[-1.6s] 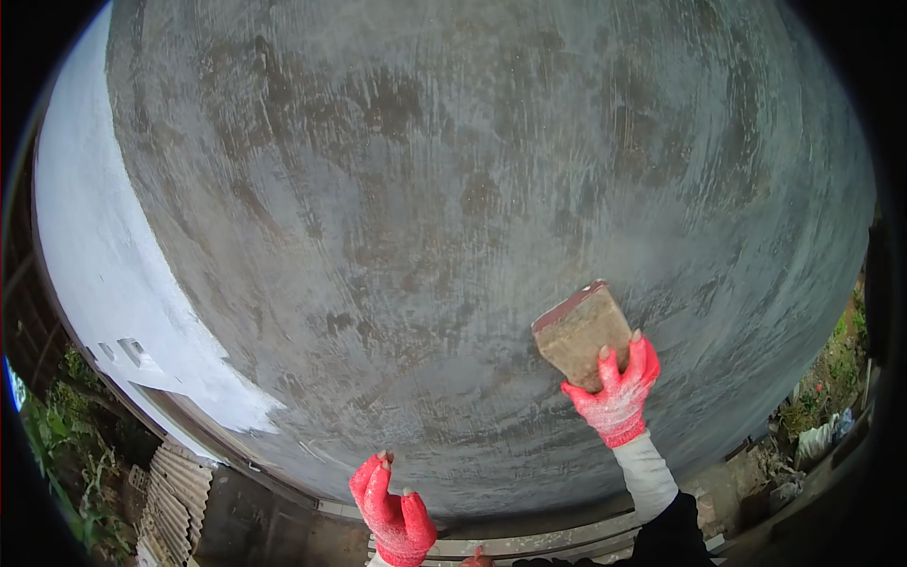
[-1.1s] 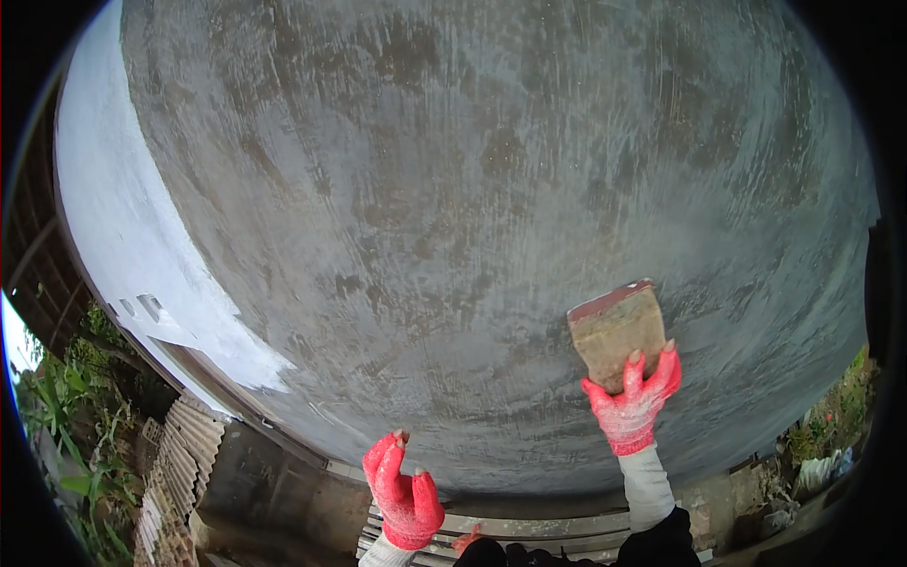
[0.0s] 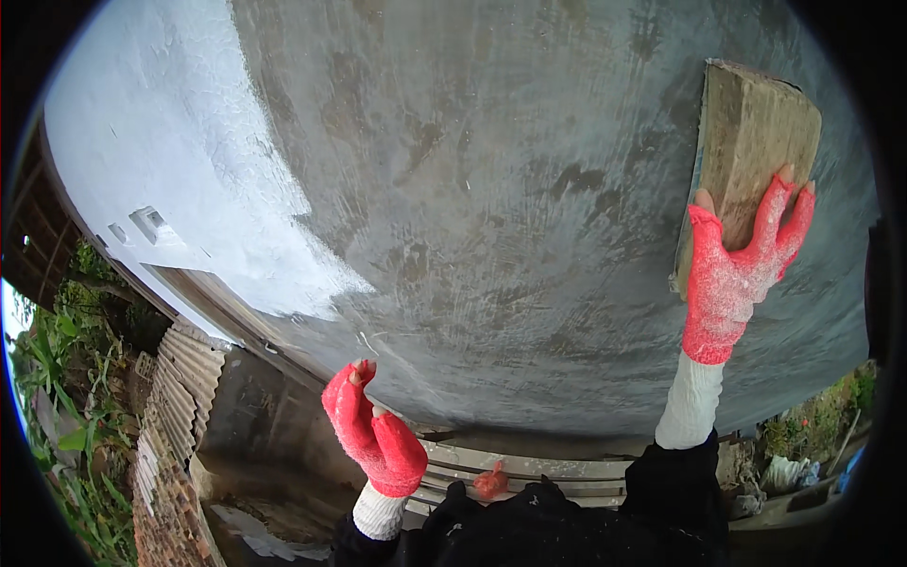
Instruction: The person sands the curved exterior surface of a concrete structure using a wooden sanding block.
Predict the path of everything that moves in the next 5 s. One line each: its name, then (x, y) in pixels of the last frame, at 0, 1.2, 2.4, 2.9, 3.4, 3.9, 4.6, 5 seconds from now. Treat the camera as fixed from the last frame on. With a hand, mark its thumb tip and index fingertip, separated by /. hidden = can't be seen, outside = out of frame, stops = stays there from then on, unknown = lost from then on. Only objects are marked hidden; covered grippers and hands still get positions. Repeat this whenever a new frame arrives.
wooden sanding block: (744, 177) (455, 222) (548, 223) hidden hidden (733, 41) hidden hidden
left hand: (382, 411)/(353, 366) (370, 397)/(367, 364) (497, 264)/(568, 220) unknown
right hand: (669, 213)/(754, 169) (456, 269)/(433, 223) (524, 295)/(561, 211) (654, 334)/(709, 304) (683, 370)/(728, 346) (685, 364)/(726, 340) (713, 305)/(761, 285) (708, 273)/(751, 251)

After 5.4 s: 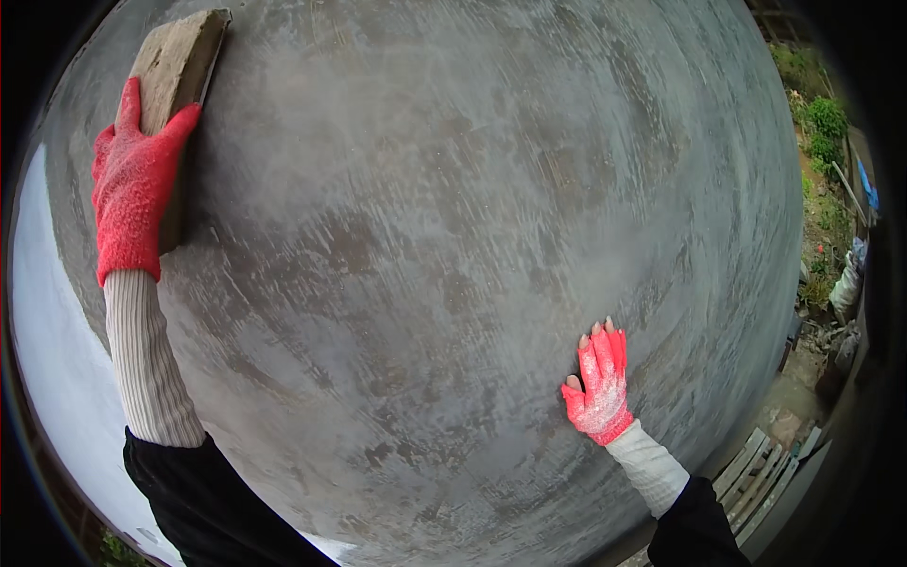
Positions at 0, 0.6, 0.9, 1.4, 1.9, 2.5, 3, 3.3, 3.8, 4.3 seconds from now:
wooden sanding block: (167, 120) (369, 305) (265, 192) (119, 218) (162, 214) (153, 131) (326, 19) (243, 29) (114, 138) (307, 18)
left hand: (189, 106)/(132, 79) (367, 342)/(358, 253) (296, 249)/(247, 163) (160, 226)/(102, 194) (188, 248)/(130, 203) (190, 125)/(134, 103) (340, 24)/outside (280, 13)/outside (129, 101)/(80, 120) (339, 11)/outside
right hand: (569, 380)/(582, 336) (584, 393)/(588, 356) (593, 386)/(602, 350) (592, 381)/(601, 342) (595, 383)/(604, 345) (589, 365)/(600, 323) (584, 368)/(589, 327) (577, 371)/(583, 329) (572, 379)/(577, 337) (582, 373)/(591, 328)

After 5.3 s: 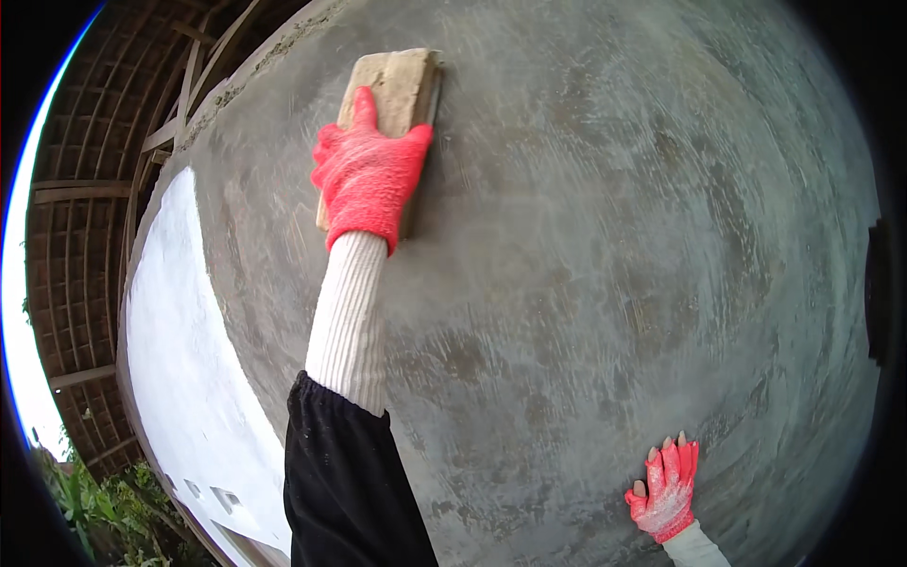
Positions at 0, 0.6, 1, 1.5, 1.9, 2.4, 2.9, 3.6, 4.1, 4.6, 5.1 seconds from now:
wooden sanding block: (380, 135) (368, 151) (308, 185) (331, 212) (483, 441) (492, 515) (403, 435) (393, 523) (290, 368) (334, 309) (463, 445)
left hand: (422, 132)/(353, 96) (399, 142)/(332, 111) (339, 176)/(275, 152) (368, 221)/(308, 170) (479, 479)/(516, 436) (487, 525)/(529, 512) (411, 466)/(392, 420) (408, 553)/(387, 522) unknown
right hand: (637, 487)/(653, 451) (640, 488)/(655, 453) (636, 489)/(653, 453) (650, 485)/(670, 450) (653, 478)/(672, 441) (646, 466)/(668, 428) (579, 427)/(566, 385) (412, 549)/(365, 542) (311, 398)/(271, 354) (340, 322)/(316, 260) (504, 491)/(451, 448)

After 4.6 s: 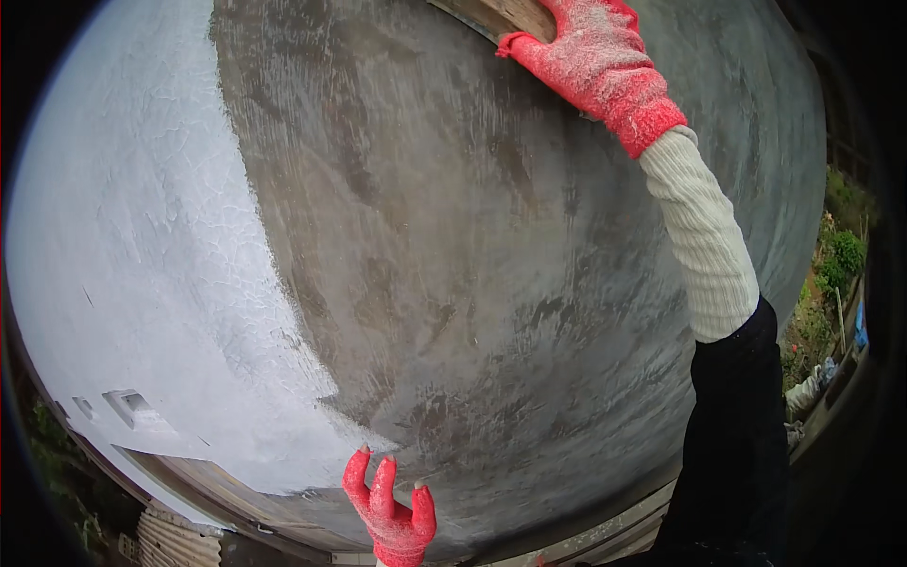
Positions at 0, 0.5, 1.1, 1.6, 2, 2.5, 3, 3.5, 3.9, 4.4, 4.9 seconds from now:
wooden sanding block: (507, 14) (567, 226) (583, 342) (567, 403) (703, 213) (730, 224) (677, 311) (679, 351) (731, 250) (766, 181) (745, 210)
left hand: (415, 488)/(387, 458) (431, 473)/(410, 440) (467, 453)/(454, 417) (502, 420)/(492, 379) (490, 338)/(481, 297) (486, 331)/(474, 293) (565, 340)/(580, 304) (578, 326)/(576, 291) (586, 331)/(583, 297) (584, 332)/(576, 306) (570, 336)/(566, 307)
right hand: (513, 31)/outside (590, 288)/(584, 220) (588, 370)/(584, 346) (568, 421)/(562, 406) (676, 239)/(721, 209) (709, 234)/(748, 215) (673, 341)/(685, 309) (674, 374)/(680, 355) (719, 287)/(745, 254) (764, 192)/(779, 171) (744, 246)/(758, 213)

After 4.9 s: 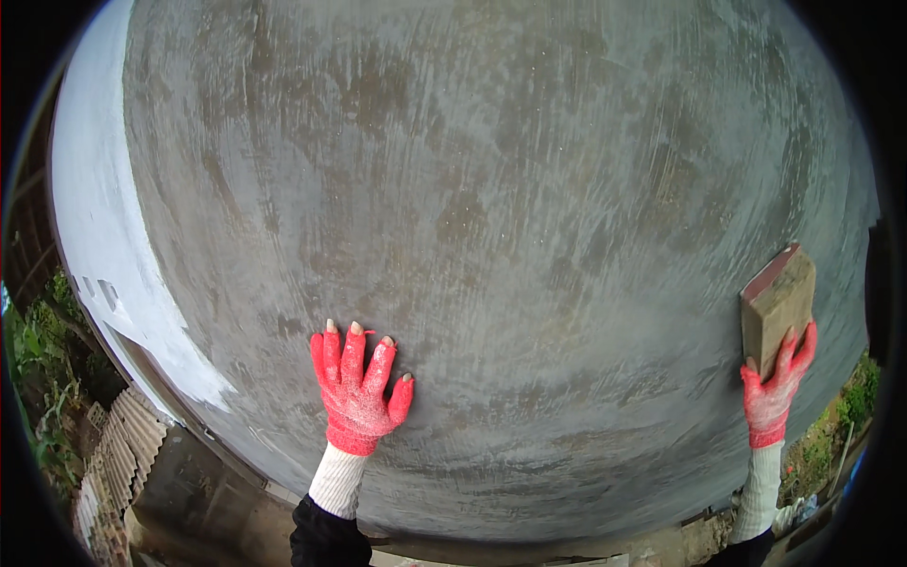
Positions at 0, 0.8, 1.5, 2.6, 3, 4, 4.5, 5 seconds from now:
wooden sanding block: (778, 309) (804, 296) hidden (734, 380) (810, 210) outside outside (682, 230)
right hand: (758, 361)/(795, 324) (762, 356)/(810, 327) (697, 441)/(712, 419) (725, 405)/(730, 392) (794, 303)/(820, 244) unknown

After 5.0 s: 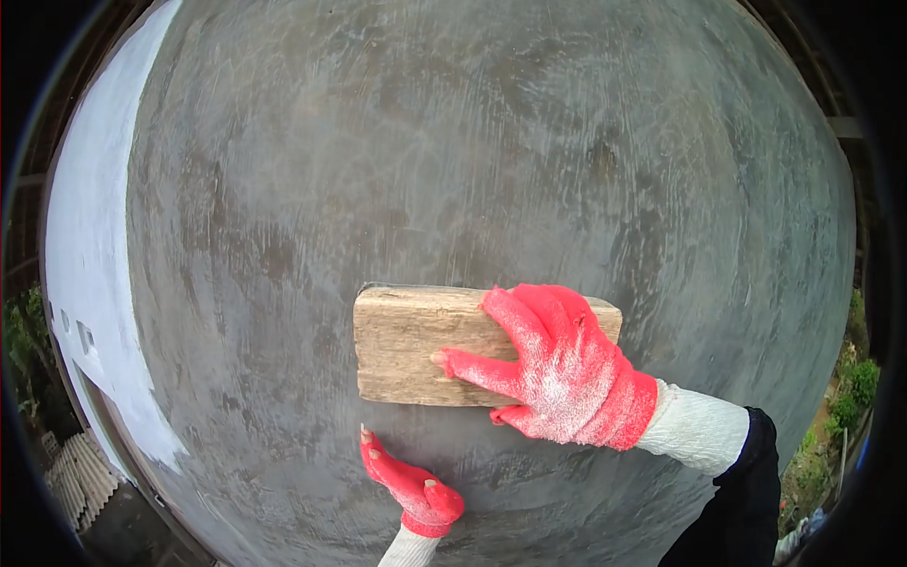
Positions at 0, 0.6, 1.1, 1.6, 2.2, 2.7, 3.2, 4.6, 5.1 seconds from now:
wooden sanding block: (482, 346) (531, 426) (544, 484) (589, 438) (536, 505) (543, 496) (659, 412) (596, 464) (607, 448)
left hand: (436, 483)/(367, 445) (397, 520)/(327, 469) outside/(341, 526) outside/(368, 528) outside/(405, 532) outside/(353, 526) outside/(342, 530) unknown
right hand: (500, 407)/(449, 348) (544, 456)/(509, 438) (557, 499)/(529, 494) (588, 487)/(597, 450) (527, 532)/(537, 514) (537, 525)/(568, 509) (611, 463)/(668, 432) (577, 511)/(607, 479) (601, 492)/(614, 460)

